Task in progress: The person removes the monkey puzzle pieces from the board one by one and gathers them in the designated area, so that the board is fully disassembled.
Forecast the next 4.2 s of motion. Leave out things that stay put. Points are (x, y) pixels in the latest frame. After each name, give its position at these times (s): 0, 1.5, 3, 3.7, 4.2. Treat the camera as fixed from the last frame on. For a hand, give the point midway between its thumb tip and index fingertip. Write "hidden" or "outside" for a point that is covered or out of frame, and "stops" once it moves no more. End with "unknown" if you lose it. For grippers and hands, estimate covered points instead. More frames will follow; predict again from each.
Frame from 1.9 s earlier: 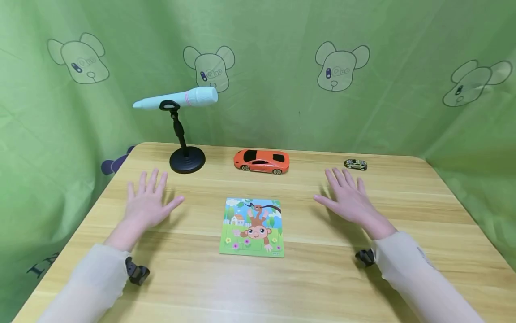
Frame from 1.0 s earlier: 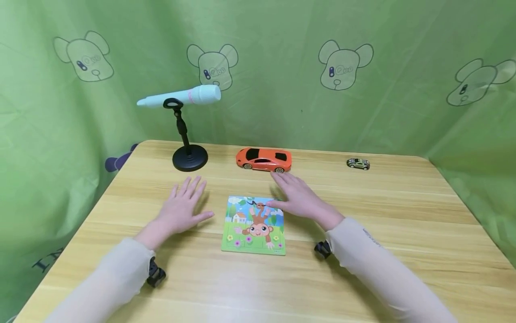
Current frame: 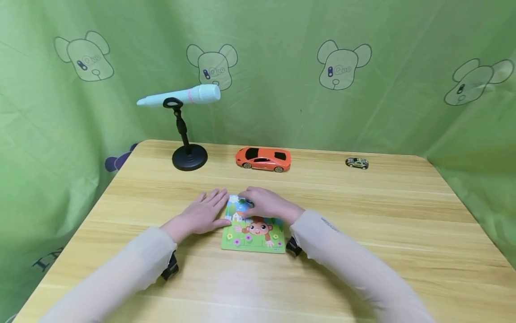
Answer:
puzzle piece with sky and green leaves: (239, 204) (237, 202) (303, 189) (305, 192) hidden
right hand: (252, 205) (246, 204) (316, 183) (317, 182) (285, 182)

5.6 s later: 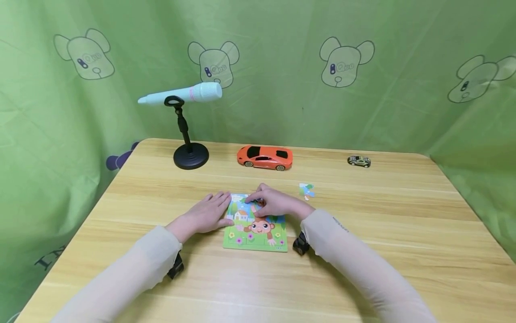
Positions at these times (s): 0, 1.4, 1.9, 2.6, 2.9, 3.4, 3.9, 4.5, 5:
puzzle piece with monkey tail on branch: (255, 205) (254, 203) (256, 203) (301, 183) (328, 191) (342, 192) stops
right hand: (261, 207) (268, 201) (267, 204) (316, 181) (343, 185) (355, 186) (356, 186) (354, 182) (314, 185)

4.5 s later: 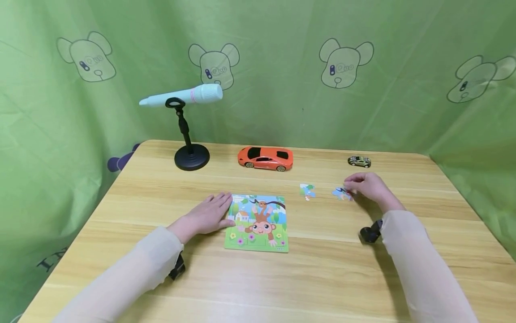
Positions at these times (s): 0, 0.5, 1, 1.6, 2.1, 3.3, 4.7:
puzzle piece with sky and dark branch: (276, 206) (276, 206) (276, 206) (276, 206) (274, 207) (288, 195) (382, 195)
right hand: (354, 182) (315, 185) (285, 208) (281, 214) (281, 214) (304, 188) (394, 189)

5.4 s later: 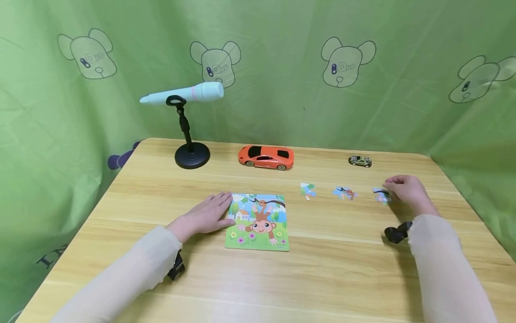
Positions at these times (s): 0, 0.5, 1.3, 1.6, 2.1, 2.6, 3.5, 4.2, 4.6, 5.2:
puzzle piece with house and fence: (241, 219) (241, 219) (241, 219) (241, 219) (241, 219) (240, 217) (249, 213) (308, 217) (313, 221) (314, 221)
right hand: (394, 182) (350, 168) (275, 197) (257, 209) (249, 218) (249, 216) (267, 205) (320, 210) (325, 215) (324, 213)

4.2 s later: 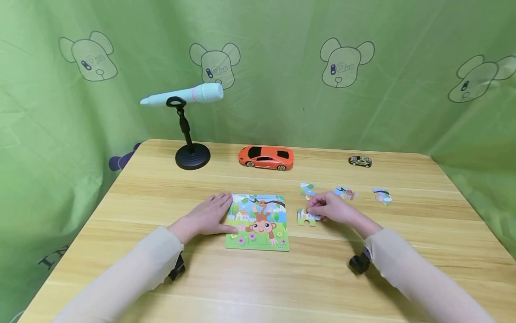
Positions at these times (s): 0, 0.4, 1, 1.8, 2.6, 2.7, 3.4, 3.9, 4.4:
puzzle piece with monkey face: (258, 222) (258, 222) (258, 222) (258, 222) (258, 222) (258, 222) (259, 218) (273, 214) (322, 211)
right hand: (320, 210) (325, 215) (324, 213) (282, 209) (270, 216) (270, 216) (272, 209) (292, 203) (340, 203)

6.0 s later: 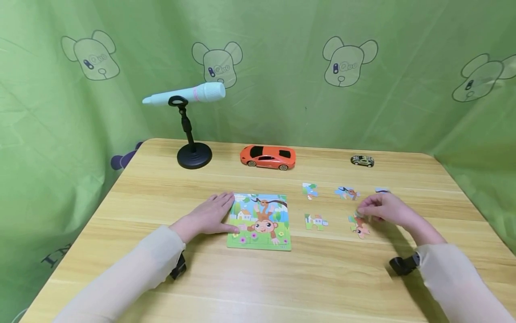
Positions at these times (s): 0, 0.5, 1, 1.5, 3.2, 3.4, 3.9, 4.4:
puzzle piece with monkey ear and tree: (278, 221) (278, 221) (278, 221) (278, 221) (280, 217) (295, 212) (356, 211) (397, 227)
right hand: (369, 209) (322, 201) (293, 217) (293, 219) (296, 215) (311, 209) (370, 202) (408, 218)

